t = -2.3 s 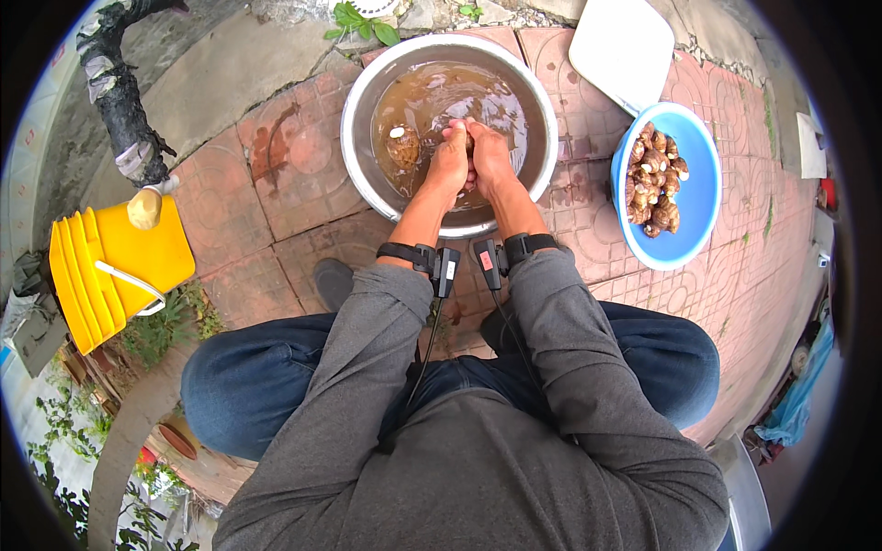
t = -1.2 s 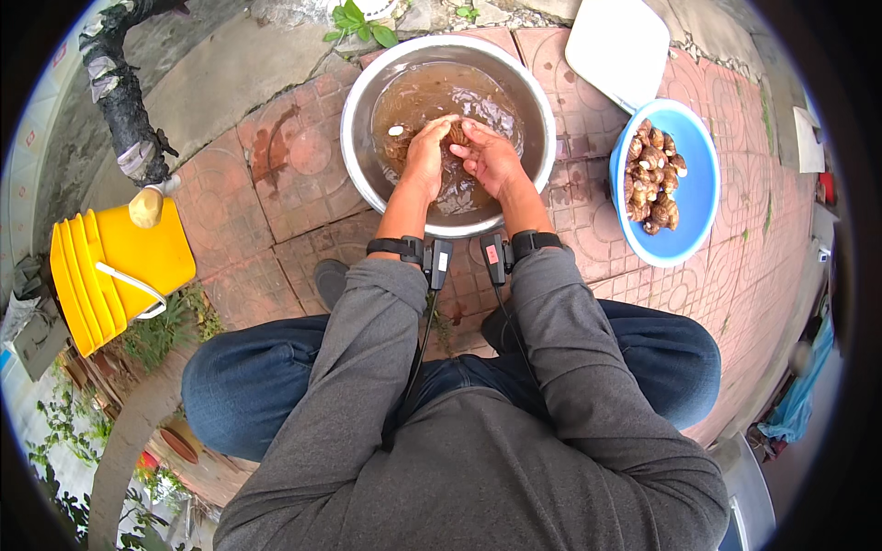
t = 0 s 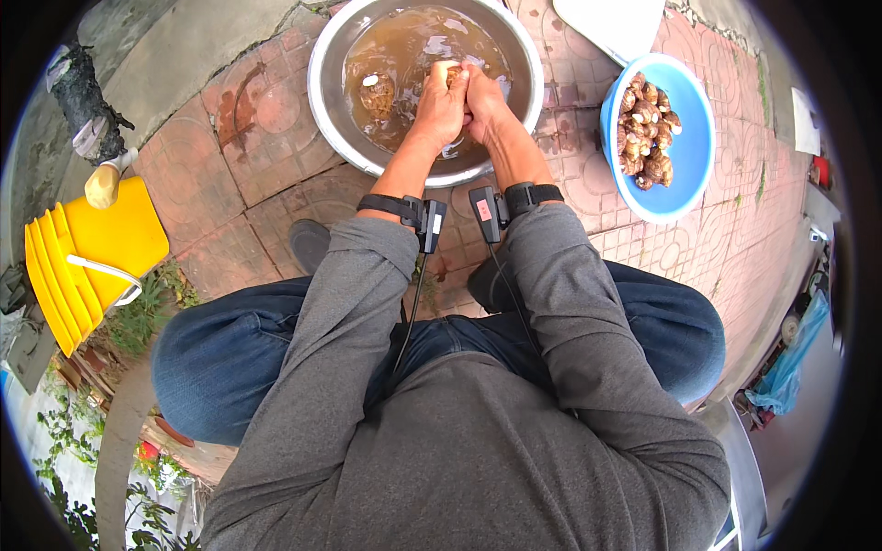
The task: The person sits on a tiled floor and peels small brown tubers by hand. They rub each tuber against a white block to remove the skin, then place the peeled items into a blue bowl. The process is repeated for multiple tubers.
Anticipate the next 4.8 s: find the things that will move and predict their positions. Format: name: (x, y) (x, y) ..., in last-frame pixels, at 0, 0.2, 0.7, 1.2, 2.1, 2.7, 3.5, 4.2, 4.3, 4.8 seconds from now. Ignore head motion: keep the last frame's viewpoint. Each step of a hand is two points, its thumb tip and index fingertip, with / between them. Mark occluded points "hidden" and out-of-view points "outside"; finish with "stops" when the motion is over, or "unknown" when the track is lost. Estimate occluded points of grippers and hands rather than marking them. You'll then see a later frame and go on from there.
small brown taro tuber: (456, 77) (448, 82) (447, 77) (439, 73) (446, 86) (436, 83) (438, 92) (439, 93) (440, 94) (423, 88)
left hand: (462, 70)/(461, 69) (435, 56)/(445, 64) (433, 59)/(447, 66) (426, 54)/(445, 46) (457, 100)/(446, 62) (452, 91)/(441, 73) (458, 100)/(434, 94) (454, 100)/(437, 93) (453, 100)/(439, 92) (407, 74)/(439, 97)
right hand: (469, 62)/(448, 76) (455, 60)/(435, 75) (453, 63)/(439, 83) (452, 66)/(435, 69) (458, 70)/(442, 77) (459, 85)/(439, 83) (442, 76)/(438, 81) (445, 72)/(444, 83) (450, 76)/(454, 87) (435, 82)/(432, 74)

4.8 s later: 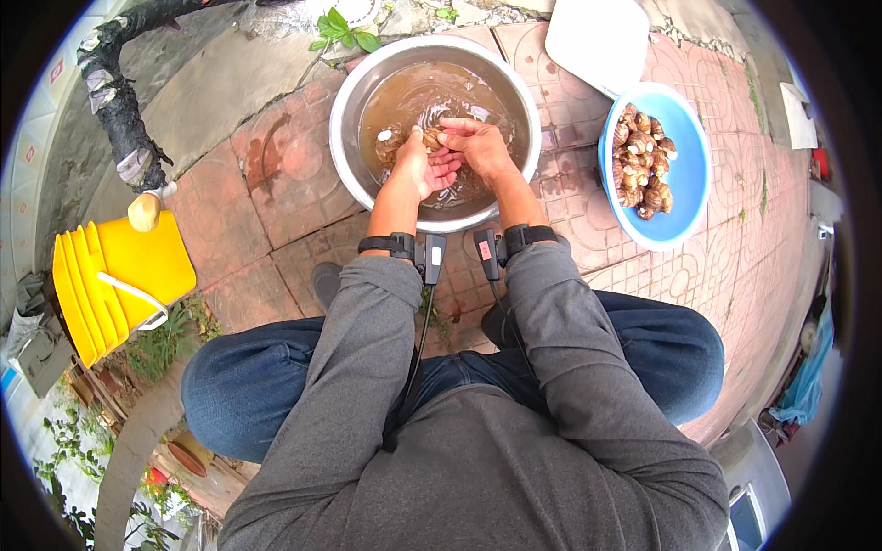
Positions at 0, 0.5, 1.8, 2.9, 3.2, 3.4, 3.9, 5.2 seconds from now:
small brown taro tuber: (433, 139) (439, 144) (435, 141) (443, 151) (448, 151) (444, 151) (441, 146) (575, 95)
left hand: (418, 126)/(449, 147) (424, 132)/(455, 147) (426, 131)/(435, 142) (436, 134)/(450, 140) (436, 135)/(453, 140) (431, 134)/(448, 136) (441, 139)/(433, 133) (401, 135)/(373, 122)
right hand: (443, 133)/(441, 125) (449, 128)/(452, 133) (459, 140)/(463, 130) (447, 134)/(449, 142) (456, 129)/(454, 140) (448, 137)/(447, 141) (452, 148)/(449, 138) (593, 99)/(566, 95)

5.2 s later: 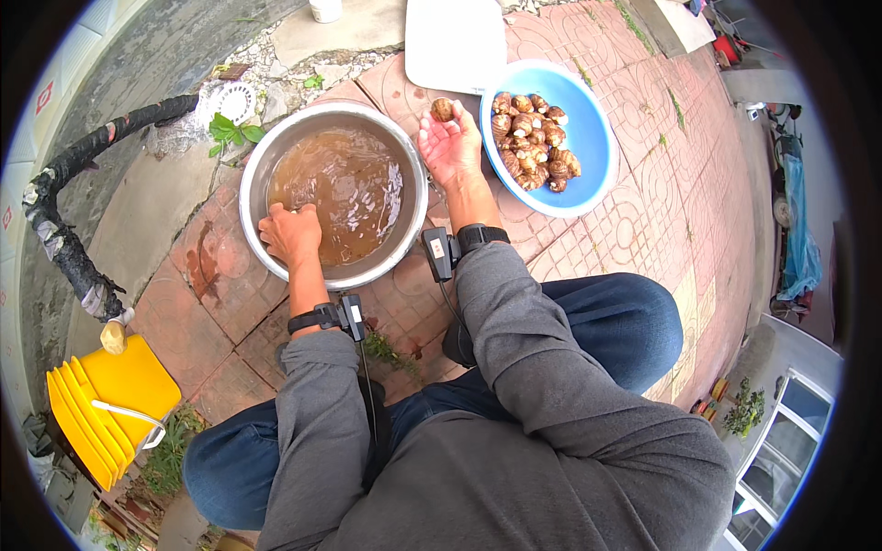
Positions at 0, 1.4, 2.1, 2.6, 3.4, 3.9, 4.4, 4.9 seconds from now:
left hand: (306, 209)/(281, 205) (303, 172)/(336, 183) (323, 202)/(343, 202) (310, 202)/(328, 209) (321, 195)/(328, 201) (317, 194)/(323, 198) (315, 194)/(329, 193) (320, 194)/(317, 195)
right hand: (458, 107)/(435, 113) (321, 187)/(322, 176) (332, 179)/(327, 182) (324, 192)/(322, 187) (330, 181)/(332, 176) (329, 174)/(324, 177) (330, 184)/(326, 183) (339, 177)/(330, 178)

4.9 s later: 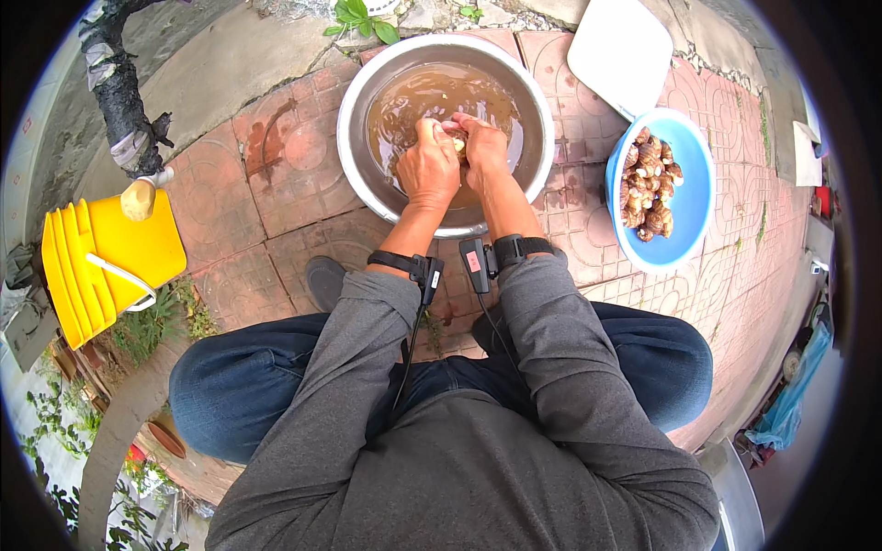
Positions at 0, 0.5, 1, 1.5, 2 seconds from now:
large brown taro tuber with white tip: (456, 147) (451, 151) (430, 138) (445, 137) (432, 132)
left hand: (437, 127)/(431, 125) (431, 132)/(422, 133) (405, 126)/(425, 138) (418, 118)/(429, 131) (404, 109)/(424, 128)
right hand: (460, 118)/(448, 114) (456, 119)/(448, 126) (449, 127)/(445, 116) (451, 111)/(441, 110) (441, 123)/(444, 121)

